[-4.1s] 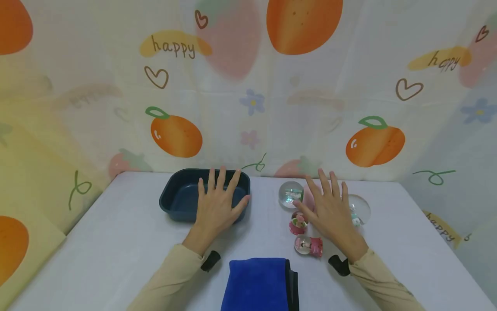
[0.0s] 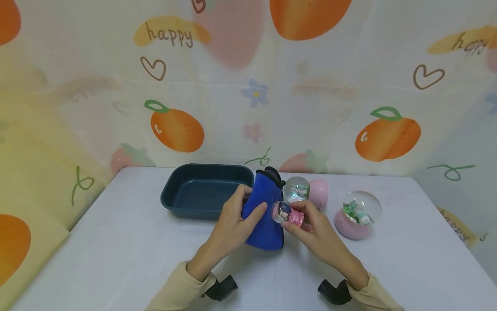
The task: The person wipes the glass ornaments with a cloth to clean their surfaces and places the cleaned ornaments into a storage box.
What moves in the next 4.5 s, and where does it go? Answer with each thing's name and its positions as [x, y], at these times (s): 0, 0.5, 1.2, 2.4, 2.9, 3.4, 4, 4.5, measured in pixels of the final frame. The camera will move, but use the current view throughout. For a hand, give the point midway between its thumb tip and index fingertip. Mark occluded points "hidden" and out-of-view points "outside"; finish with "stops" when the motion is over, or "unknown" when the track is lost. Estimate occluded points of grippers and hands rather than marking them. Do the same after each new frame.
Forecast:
blue cloth with black trim: [263, 212] [270, 218] [271, 230] [270, 238] [256, 234] [271, 238] [270, 238] [265, 232]
small snow globe with bright pink base: [287, 214] [294, 217] [295, 223] [297, 226] [291, 227] [299, 222] [301, 224] [296, 226]
left hand: [258, 201] [265, 204] [274, 209] [274, 219] [260, 210] [275, 217] [274, 219] [267, 212]
right hand: [281, 215] [284, 214] [282, 219] [284, 220] [284, 222] [291, 216] [291, 216] [286, 219]

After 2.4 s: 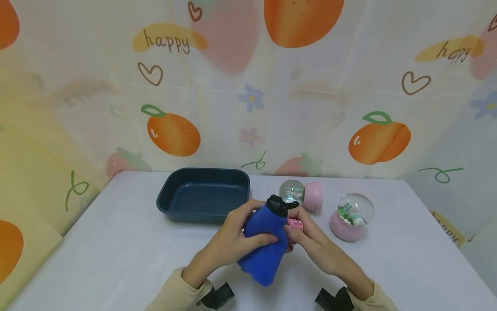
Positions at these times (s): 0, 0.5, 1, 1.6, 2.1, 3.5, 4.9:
blue cloth with black trim: [266, 239] [252, 235] [267, 239] [265, 239] [261, 233] [258, 233] [256, 233]
small snow globe with bright pink base: [292, 226] [286, 228] [294, 223] [296, 225] [290, 227] [283, 228] [281, 225]
left hand: [270, 220] [256, 212] [271, 219] [270, 220] [263, 214] stops

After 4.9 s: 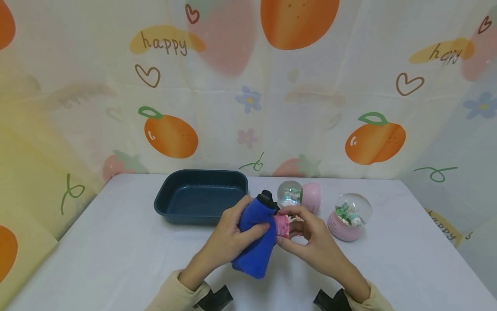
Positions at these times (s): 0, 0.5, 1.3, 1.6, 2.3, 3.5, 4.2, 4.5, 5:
blue cloth with black trim: [256, 234] [255, 234] [251, 233] [249, 228] [251, 239] [257, 231] [261, 238] [258, 239] [254, 221]
small snow globe with bright pink base: [280, 225] [279, 230] [274, 230] [274, 228] [277, 229] [285, 223] [288, 215] [291, 214] [291, 223]
left hand: [261, 215] [262, 214] [256, 210] [252, 202] [258, 213] [262, 216] [266, 219] [263, 218] [250, 200]
right hand: [273, 226] [273, 232] [270, 231] [272, 232] [275, 232] [278, 218] [282, 208] [282, 210] [278, 222]

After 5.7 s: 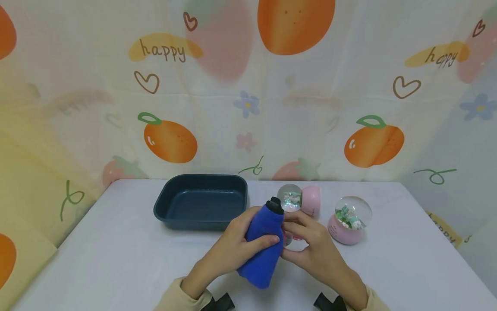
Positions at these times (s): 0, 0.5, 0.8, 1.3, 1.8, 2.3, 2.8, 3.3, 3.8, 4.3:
blue cloth with black trim: [262, 243] [249, 231] [253, 234] [248, 230] [252, 232] [259, 246] [255, 239] [253, 245] [253, 245] [254, 240]
small snow globe with bright pink base: [286, 237] [279, 234] [281, 233] [279, 233] [282, 233] [285, 236] [283, 237] [283, 236] [282, 237] [282, 227]
left hand: [270, 221] [253, 209] [259, 213] [252, 209] [257, 212] [270, 224] [263, 218] [264, 224] [263, 221] [262, 220]

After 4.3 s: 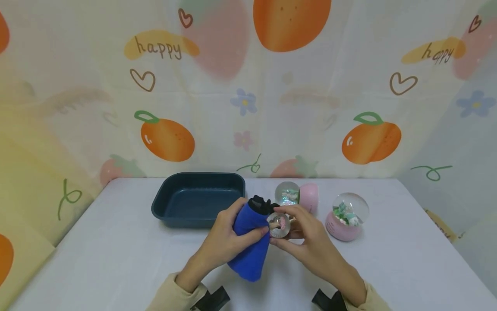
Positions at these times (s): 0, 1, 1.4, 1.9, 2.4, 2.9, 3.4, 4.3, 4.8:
blue cloth with black trim: [251, 238] [250, 242] [249, 239] [249, 242] [249, 240] [249, 247] [247, 241] [236, 261] [240, 277]
small snow globe with bright pink base: [279, 225] [278, 230] [276, 233] [278, 230] [277, 235] [278, 236] [278, 239] [286, 220] [264, 210]
left hand: [259, 217] [259, 218] [257, 215] [260, 221] [258, 218] [261, 226] [254, 215] [250, 240] [254, 263]
right hand: [268, 225] [269, 236] [271, 240] [270, 229] [269, 236] [270, 243] [273, 245] [284, 222] [261, 212]

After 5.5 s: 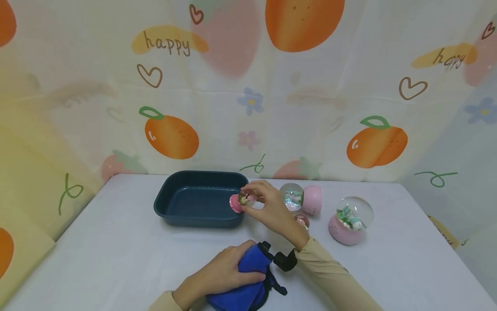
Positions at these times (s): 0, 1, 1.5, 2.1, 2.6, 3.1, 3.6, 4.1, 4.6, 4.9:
small snow globe with bright pink base: [243, 201] [235, 203] [233, 206] [230, 209] stops
right hand: [237, 199] [224, 202] [223, 206] [229, 203] [245, 211] [270, 218] [288, 216] [289, 221] [290, 226] [289, 226]

